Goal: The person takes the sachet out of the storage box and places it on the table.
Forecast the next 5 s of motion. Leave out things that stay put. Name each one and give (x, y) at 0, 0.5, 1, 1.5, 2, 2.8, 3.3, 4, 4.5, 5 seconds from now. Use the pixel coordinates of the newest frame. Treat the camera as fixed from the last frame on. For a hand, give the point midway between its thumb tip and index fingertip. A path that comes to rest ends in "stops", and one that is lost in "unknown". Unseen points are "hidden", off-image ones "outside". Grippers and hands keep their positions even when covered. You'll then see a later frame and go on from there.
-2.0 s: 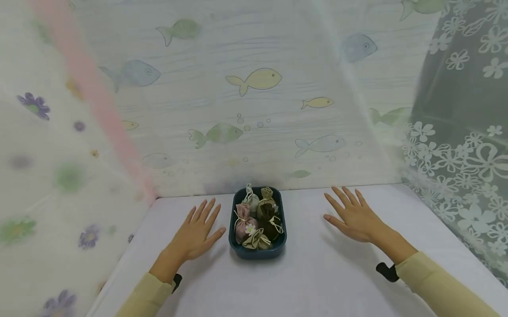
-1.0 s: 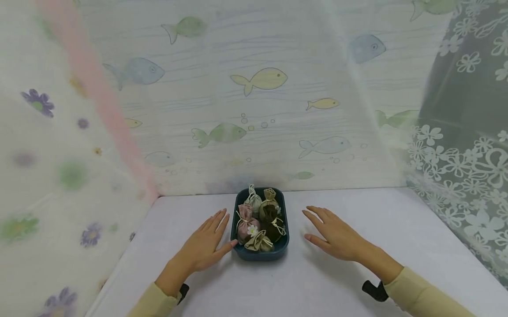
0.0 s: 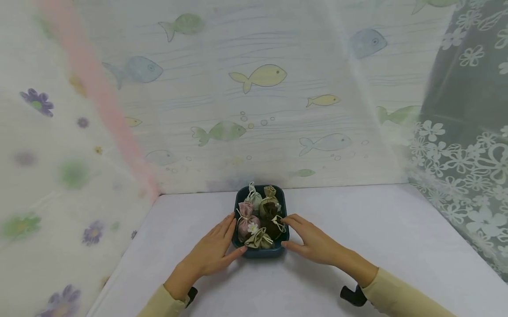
plain khaki sachet: (259, 240) (259, 240) (256, 240) (257, 240) (265, 238) (273, 231) (284, 226) (306, 216) (321, 207) (332, 201)
right hand: (278, 230) (263, 237) (257, 239) (259, 237) (266, 231) (273, 223) (284, 218) (307, 209) (322, 200) (332, 192)

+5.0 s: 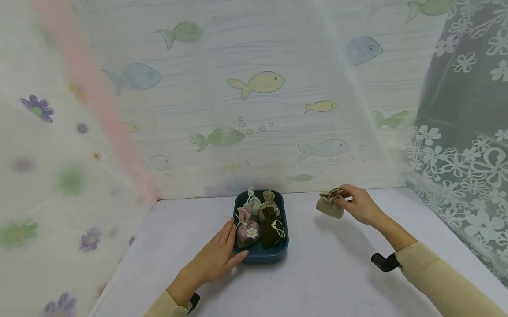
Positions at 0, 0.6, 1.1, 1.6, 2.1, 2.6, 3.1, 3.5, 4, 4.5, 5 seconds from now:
plain khaki sachet: (330, 205) (339, 202) (340, 204) (340, 205) (345, 204) stops
right hand: (331, 196) (340, 194) (341, 197) (342, 197) (350, 200) (344, 208) (324, 214) (301, 215) (287, 217) (274, 219) (268, 221)

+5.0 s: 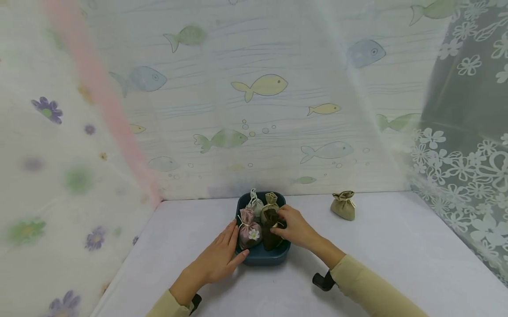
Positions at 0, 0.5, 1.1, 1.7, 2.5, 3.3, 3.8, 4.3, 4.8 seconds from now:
dark brown sachet: (271, 232) (272, 232) (275, 222) (298, 207) (313, 204) stops
right hand: (270, 223) (270, 225) (272, 214) (295, 197) (313, 195) (315, 198) (319, 203) (307, 213) (284, 222)

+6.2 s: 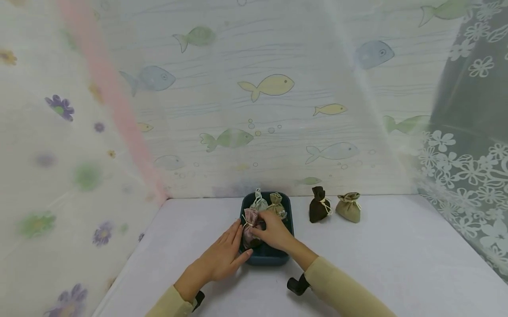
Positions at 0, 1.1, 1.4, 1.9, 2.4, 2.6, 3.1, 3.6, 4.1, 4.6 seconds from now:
pink sachet with flower: (252, 231) (259, 226) (267, 223) (283, 221) (307, 219) (316, 216) (330, 218) (329, 220) (330, 221) (331, 216)
right hand: (249, 225) (260, 222) (268, 220) (283, 217) (309, 215) (318, 212) (333, 212) (332, 215) (331, 217) (336, 218)

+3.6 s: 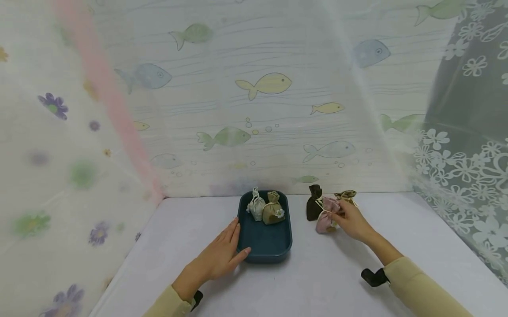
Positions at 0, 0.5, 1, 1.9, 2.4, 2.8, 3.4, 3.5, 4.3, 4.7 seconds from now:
right hand: (329, 213) (328, 215) (333, 216) (314, 223) (293, 212) (283, 203) (274, 199) (273, 199) (271, 208) (273, 208)

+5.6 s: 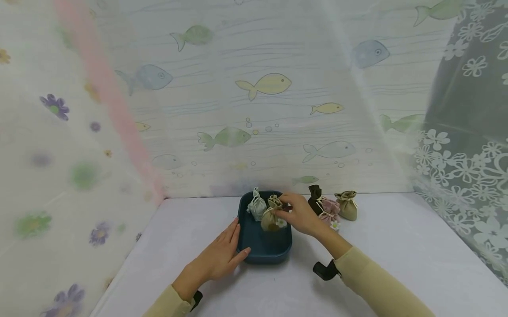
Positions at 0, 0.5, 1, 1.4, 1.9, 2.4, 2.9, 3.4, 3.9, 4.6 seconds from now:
olive sachet with flower: (272, 217) (284, 224) (299, 232) (318, 235) (348, 229) (360, 223) (355, 221) (356, 216) stops
right hand: (272, 212) (282, 218) (302, 226) (314, 225) (347, 223) (359, 216) (355, 214) (360, 211) (360, 220) (316, 215)

